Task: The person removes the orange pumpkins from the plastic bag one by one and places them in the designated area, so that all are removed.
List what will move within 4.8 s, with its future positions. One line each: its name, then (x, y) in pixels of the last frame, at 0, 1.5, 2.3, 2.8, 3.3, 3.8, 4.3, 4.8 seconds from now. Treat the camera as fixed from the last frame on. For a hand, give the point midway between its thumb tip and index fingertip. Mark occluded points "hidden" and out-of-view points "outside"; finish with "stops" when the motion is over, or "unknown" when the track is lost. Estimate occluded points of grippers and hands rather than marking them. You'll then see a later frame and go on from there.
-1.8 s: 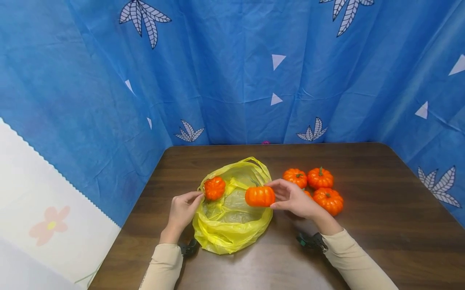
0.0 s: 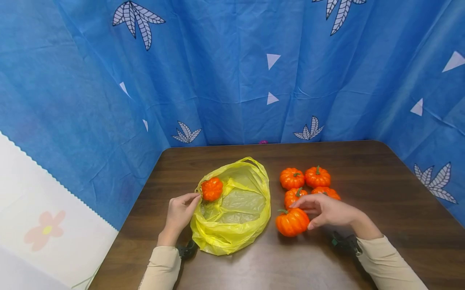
orange pumpkin: (292, 222) (303, 228) (305, 228) (303, 241) stops
right hand: (302, 220) (313, 226) (315, 226) (315, 228) (313, 223) (301, 209) (273, 189) (249, 182)

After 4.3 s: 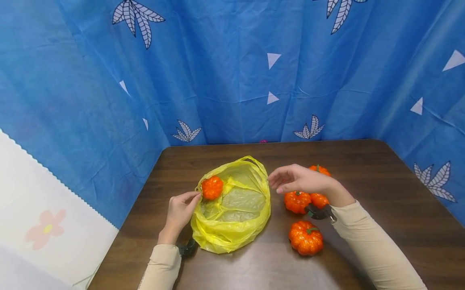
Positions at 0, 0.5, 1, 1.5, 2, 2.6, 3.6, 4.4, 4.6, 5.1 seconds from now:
right hand: (273, 188) (249, 181) (233, 181) (223, 182) (217, 180) (216, 181) (217, 184) (218, 190) stops

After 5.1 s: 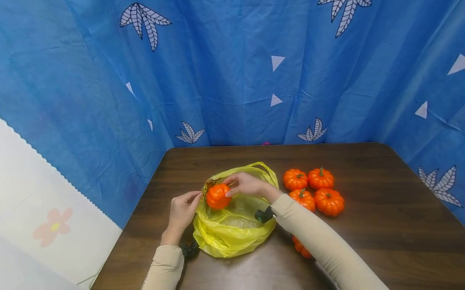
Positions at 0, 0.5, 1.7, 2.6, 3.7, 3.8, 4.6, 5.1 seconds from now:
orange pumpkin: (218, 197) (220, 196) (232, 214) (232, 214) (233, 215) (233, 214) (234, 202) (241, 194)
right hand: (222, 192) (224, 191) (230, 199) (229, 206) (229, 211) (230, 210) (236, 194) (244, 187)

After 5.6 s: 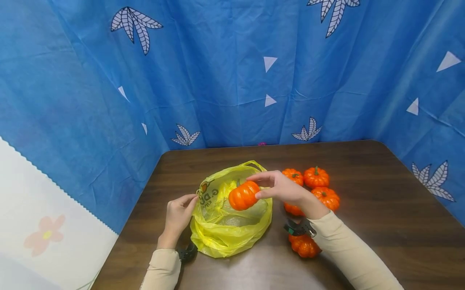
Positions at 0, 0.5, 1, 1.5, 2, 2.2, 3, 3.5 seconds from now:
orange pumpkin: (244, 195) (258, 200) (280, 205) (308, 213) (327, 219) (333, 221) (341, 229) hidden
right hand: (249, 190) (265, 194) (289, 202) (318, 211) (340, 219) (346, 221) (353, 230) unknown

